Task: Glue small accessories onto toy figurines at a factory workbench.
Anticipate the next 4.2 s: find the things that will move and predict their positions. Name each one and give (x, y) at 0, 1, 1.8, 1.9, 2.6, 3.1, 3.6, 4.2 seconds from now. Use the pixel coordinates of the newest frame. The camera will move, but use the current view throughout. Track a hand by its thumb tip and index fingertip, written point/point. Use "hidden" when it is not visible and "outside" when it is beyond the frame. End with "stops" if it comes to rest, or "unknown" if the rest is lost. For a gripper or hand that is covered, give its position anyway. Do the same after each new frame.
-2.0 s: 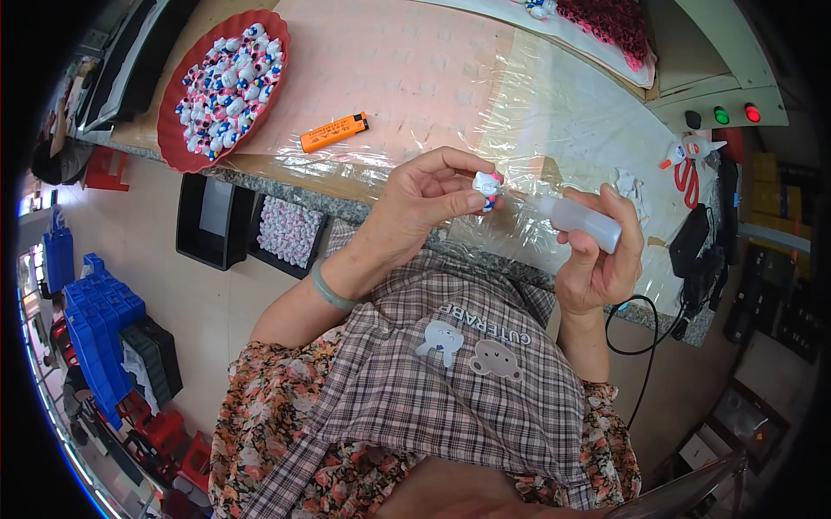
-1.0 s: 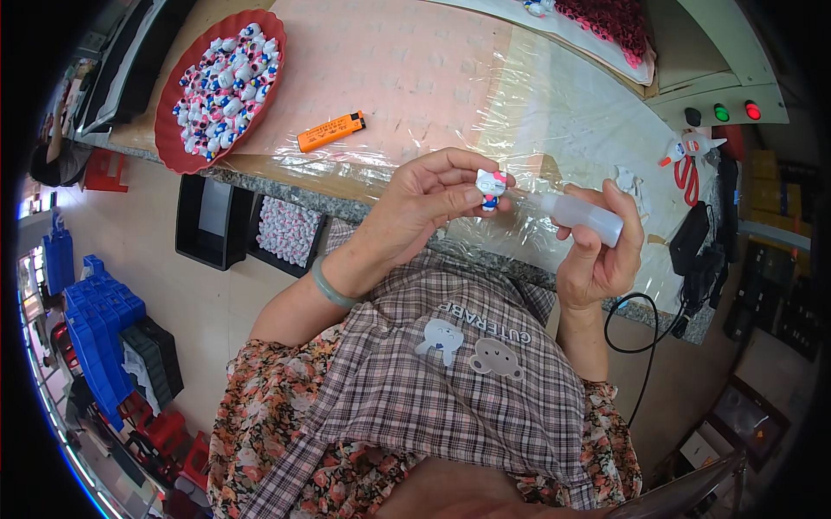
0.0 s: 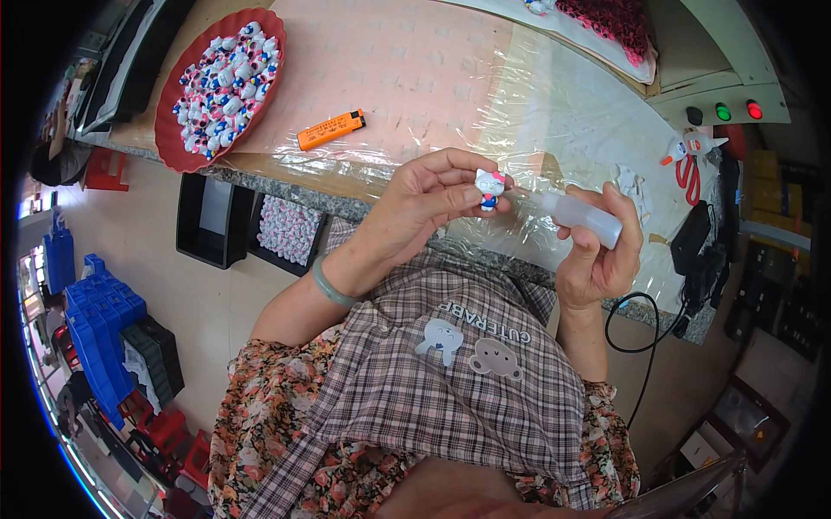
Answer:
white cat figurine with pink bow: (490, 188) (485, 182) (485, 175) (488, 174) (488, 178) (484, 170) (491, 181) (492, 189)
translucent glue bottle with needle tip: (580, 217) (584, 213) (621, 62) (613, 41) (614, 47) (597, 131) (560, 195) (543, 197)
tiny pink and black accessory: hidden hidden hidden hidden (579, 41) (561, 114) (508, 189) (493, 196)
left hand: (479, 188)/(496, 166) (476, 183)/(494, 159) (475, 181)/(490, 159) (478, 181)/(493, 160) (479, 186)/(494, 163) (476, 177)/(489, 154) (485, 188)/(497, 161) (491, 202)/(501, 177)
right hand: (577, 226)/(612, 183) (584, 222)/(614, 180) (602, 61)/(605, 60) (600, 40)/(604, 33) (590, 44)/(589, 41) (570, 116)/(559, 113) (520, 192)/(520, 181) (503, 198)/(517, 191)

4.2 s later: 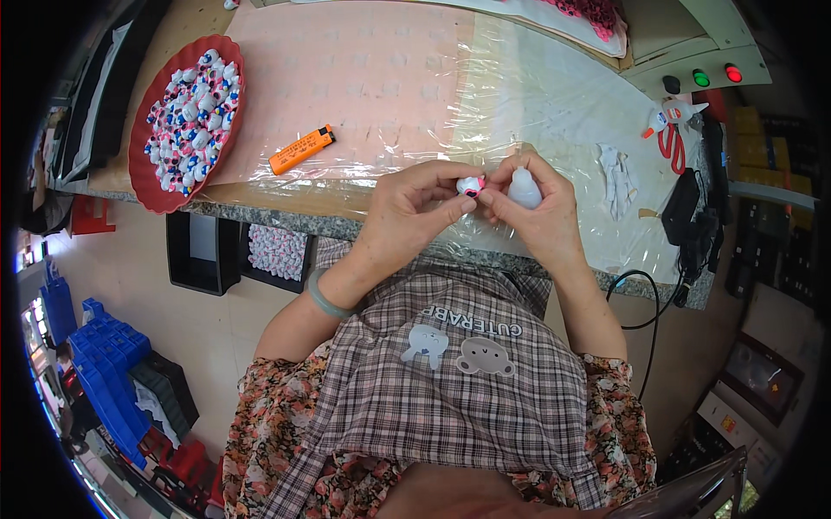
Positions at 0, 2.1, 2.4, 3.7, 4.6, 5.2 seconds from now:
white cat figurine with pink bow: (470, 187) (444, 173) (442, 177) hidden hidden hidden
translucent glue bottle with needle tip: (523, 188) (497, 172) (493, 180) (598, 186) (542, 228) (554, 235)
tiny pink and black accessory: (471, 193) (453, 173) (450, 177) hidden hidden hidden
small white cloth: (617, 179) (617, 179) (617, 179) (531, 181) (497, 186) (462, 137)
left hand: (471, 200)/(478, 173) (440, 184)/(446, 159) (437, 188)/(444, 163) (527, 181)/(538, 142) (492, 180)/(505, 161) (449, 119)/(454, 102)
right hand: (483, 193)/(496, 185) (459, 175)/(465, 170) (459, 182)/(467, 171) (558, 179)/(572, 163) (535, 195)/(515, 206) (551, 210)/(527, 217)

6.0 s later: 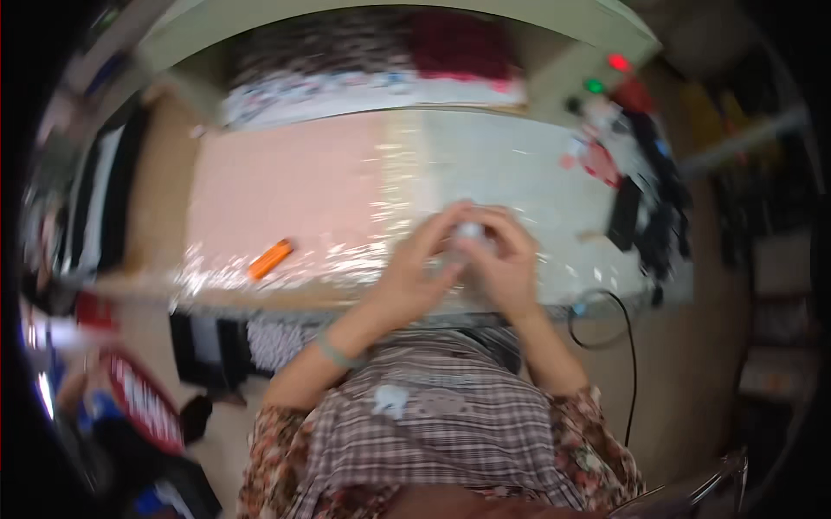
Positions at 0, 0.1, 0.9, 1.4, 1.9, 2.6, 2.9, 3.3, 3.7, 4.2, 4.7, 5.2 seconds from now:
translucent glue bottle with needle tip: (470, 234) (448, 236) (408, 243) (410, 245) (408, 249) (411, 255) (413, 268) (420, 310) (405, 325) (403, 332) (404, 335) (405, 341)
small craft knife: hidden hidden hidden hidden hidden hidden (655, 134) (488, 262) (434, 281) (425, 276) (420, 277) (423, 286)
left hand: (460, 266)/(462, 203) (448, 260)/(445, 203) (420, 251)/(417, 224) (420, 250)/(409, 220) (422, 253)/(402, 226) (422, 261)/(412, 229) (429, 277)/(419, 232) (426, 286)/(442, 276) (410, 298)/(423, 283) (407, 295)/(421, 287) (403, 293)/(411, 281) (402, 298)/(414, 288)
right hand: (459, 241)/(464, 215) (443, 245)/(450, 215) (607, 184)/(607, 178) (616, 104)/(612, 97) (598, 97)/(591, 91) (635, 98)/(637, 94) (657, 148)/(654, 150) (496, 270)/(488, 263) (448, 286)/(435, 271) (444, 281)/(423, 261) (443, 285)/(415, 257) (450, 293)/(422, 267)

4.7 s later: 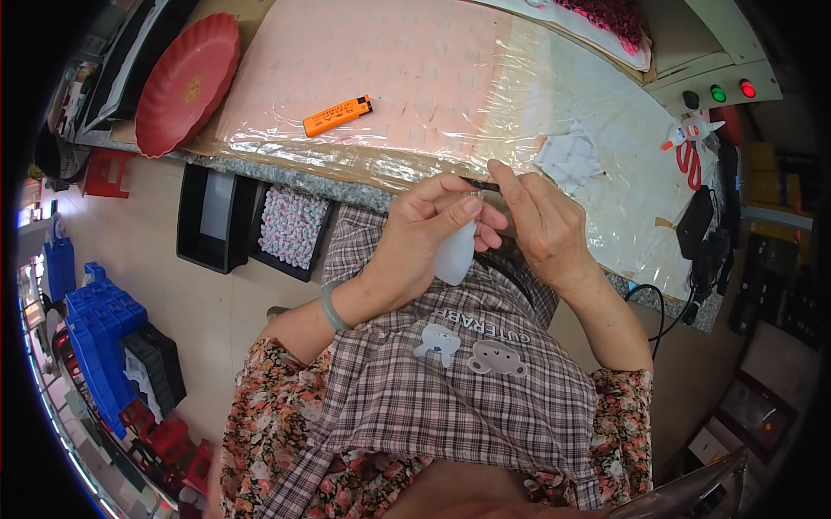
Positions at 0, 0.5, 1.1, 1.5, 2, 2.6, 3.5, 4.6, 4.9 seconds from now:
small craft knife: (493, 187) (495, 199) (496, 202) (526, 171) (503, 197) (506, 200) (524, 183) (526, 198) (518, 210)
left hand: (471, 199)/(483, 188) (471, 204)/(487, 197) (475, 209)/(485, 198) (477, 208)/(485, 194) (474, 205)/(485, 190) (476, 205)/(490, 194) (483, 209)/(505, 197) (481, 204)/(498, 194) (480, 206)/(495, 199)
right hand: (514, 206)/(499, 160) (521, 217)/(505, 174) (524, 219)/(511, 176) (554, 195)/(538, 156) (533, 219)/(517, 181) (535, 224)/(519, 186) (547, 210)/(539, 179) (530, 214)/(523, 197) (526, 224)/(521, 200)

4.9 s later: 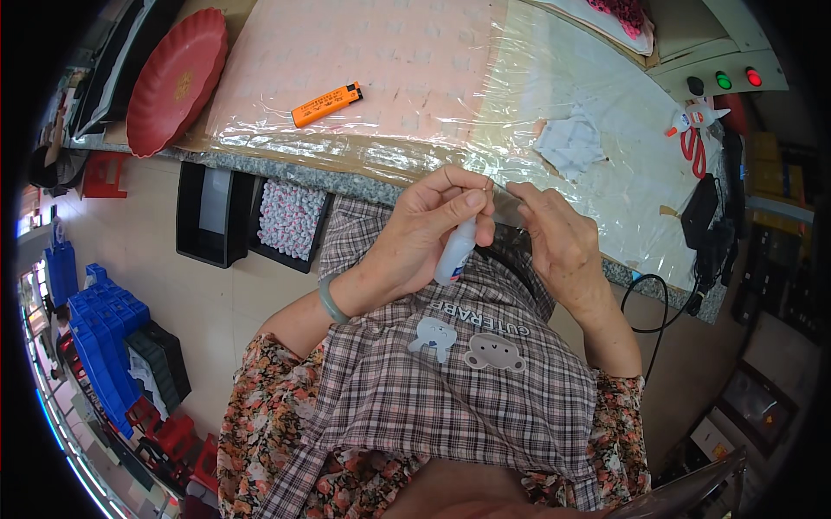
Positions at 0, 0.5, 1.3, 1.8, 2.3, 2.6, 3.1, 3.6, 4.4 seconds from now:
small craft knife: (515, 196) (519, 192) (507, 192) (506, 194) (506, 192) (521, 174) (510, 196) (525, 181) (497, 203)
right hand: (525, 210)/(518, 185) (537, 208)/(528, 176) (534, 212)/(519, 171) (536, 212)/(518, 171) (536, 212)/(518, 175) (546, 200)/(534, 165) (521, 207)/(518, 192) (533, 194)/(535, 185) (516, 211)/(514, 201)

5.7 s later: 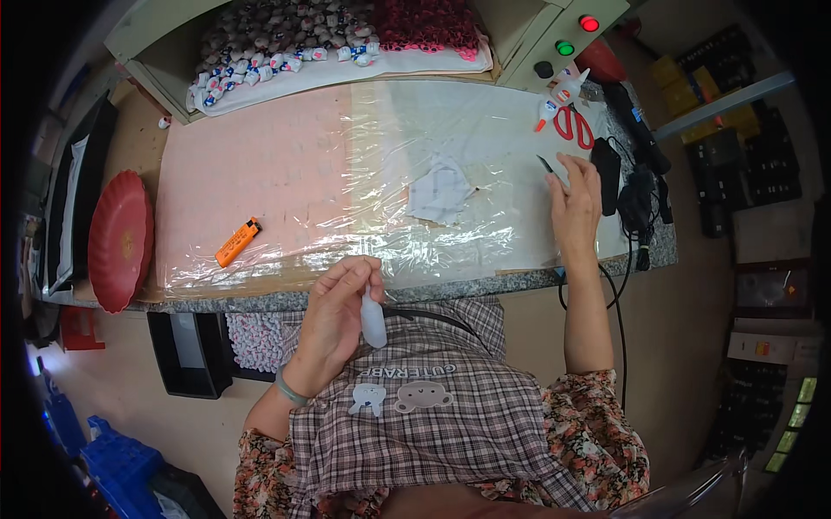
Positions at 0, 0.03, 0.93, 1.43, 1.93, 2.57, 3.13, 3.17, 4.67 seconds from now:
translucent glue bottle with needle tip: (373, 318) (370, 315) (400, 268) (448, 213) (451, 219) (446, 219) (446, 214) (448, 215) (468, 241)
handful of white cat figurines: (357, 53) (357, 53) (357, 53) (338, 56) (320, 60) (304, 121) (256, 123) stops
white cat figurine with pink bow: hidden hidden hidden hidden hidden (336, 105) (336, 112) (338, 114) (377, 260)
left hand: (359, 266)/(375, 264) (354, 262)/(370, 260) (298, 178)/(318, 167) (377, 64)/(375, 28) (337, 64)/(335, 53) (318, 123)/(324, 109) (332, 123)/(342, 102) (334, 124)/(345, 105) (369, 270)/(379, 239)
right hand: (548, 180)/(555, 164) (535, 187)/(541, 169) (408, 276)/(395, 252) (462, 212)/(441, 203) (463, 213)/(440, 208) (457, 218)/(435, 211) (460, 210)/(438, 201) (459, 211)/(438, 200) (476, 243)/(475, 192)

